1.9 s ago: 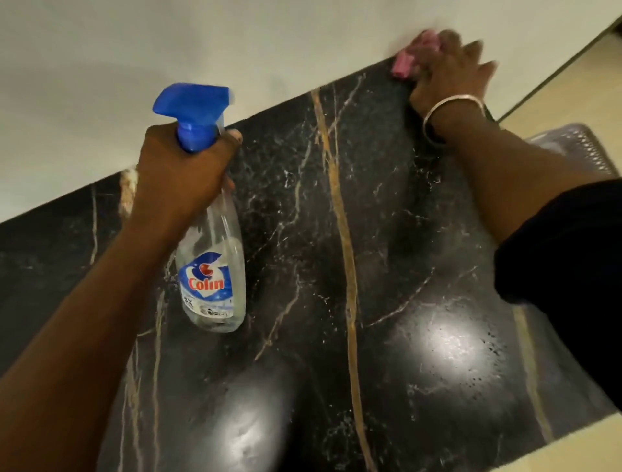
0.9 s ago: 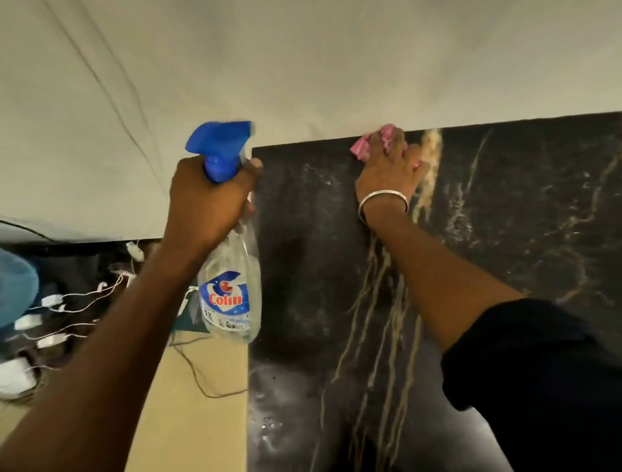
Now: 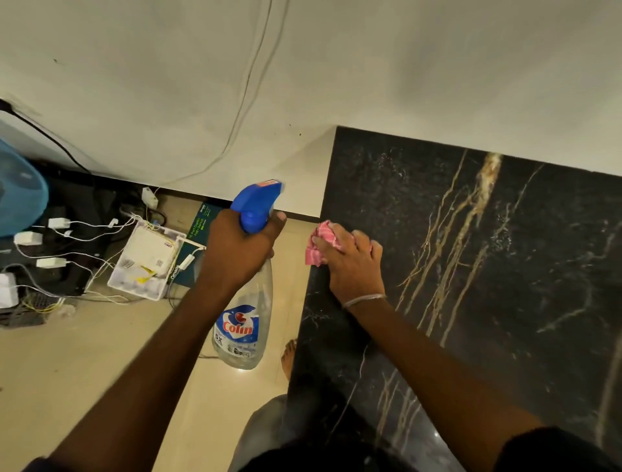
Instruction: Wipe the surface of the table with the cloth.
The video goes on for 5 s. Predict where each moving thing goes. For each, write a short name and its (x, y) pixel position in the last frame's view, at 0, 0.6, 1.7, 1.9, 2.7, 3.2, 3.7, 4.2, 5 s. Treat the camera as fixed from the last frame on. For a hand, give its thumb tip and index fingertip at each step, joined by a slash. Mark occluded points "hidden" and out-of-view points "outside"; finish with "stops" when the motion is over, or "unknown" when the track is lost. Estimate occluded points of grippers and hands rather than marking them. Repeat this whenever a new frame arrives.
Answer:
clear spray bottle with blue nozzle: (250, 282) (295, 292) (234, 426) (249, 393) (255, 403) outside outside outside outside
pink checked cloth: (322, 243) (339, 148) (308, 295) (327, 218) (314, 249) (278, 425) (445, 443) (515, 453) (496, 451)
left hand: (279, 209)/(268, 224) (316, 227)/(309, 238) (273, 350)/(261, 367) (278, 327)/(268, 333) (294, 339)/(279, 345) outside outside outside outside
right hand: (331, 266)/(320, 237) (358, 175)/(346, 143) (323, 316)/(303, 290) (348, 244)/(331, 208) (330, 278)/(323, 241) (285, 456)/(276, 423) outside/(449, 442) outside/(523, 452) outside/(499, 451)

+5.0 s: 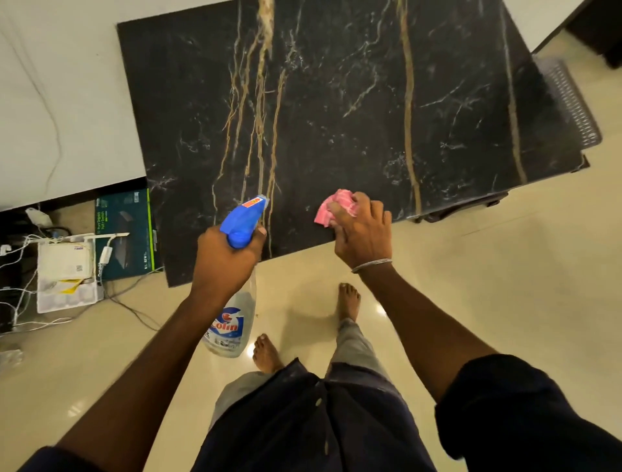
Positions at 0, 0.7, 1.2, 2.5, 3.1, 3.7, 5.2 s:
clear spray bottle with blue nozzle: (237, 282) (320, 258) (345, 238) (236, 260) (149, 262) (268, 109) (327, 72)
pink checked cloth: (335, 207) (382, 190) (412, 186) (399, 179) (187, 195) (415, 72) (370, 123)
left hand: (258, 228)/(253, 229) (338, 200)/(331, 204) (364, 179)/(355, 187) (249, 201)/(244, 202) (157, 197)/(148, 200) (276, 51)/(277, 54) (332, 32)/(328, 34)
right hand: (342, 226)/(339, 208) (383, 208)/(386, 185) (421, 206)/(414, 184) (397, 195)/(401, 177) (202, 222)/(181, 198) (416, 92)/(416, 72) (379, 140)/(365, 115)

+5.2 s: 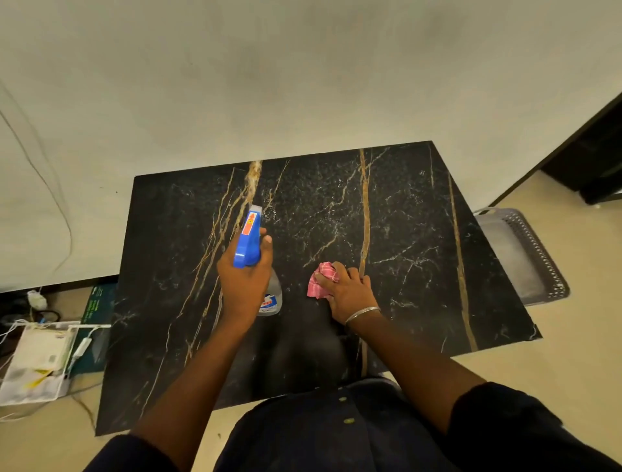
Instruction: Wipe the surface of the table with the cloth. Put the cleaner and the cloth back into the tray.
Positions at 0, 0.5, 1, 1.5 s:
clear spray bottle with blue nozzle: (259, 268) (277, 258) (472, 200) (577, 182)
pink checked cloth: (322, 279) (342, 269) (466, 232) (549, 247)
left hand: (265, 239)/(262, 239) (286, 224)/(278, 225) (493, 172)/(480, 168) (594, 171)/(588, 163)
right hand: (329, 296)/(318, 272) (341, 266)/(341, 251) (468, 227)/(458, 226) (549, 247)/(549, 245)

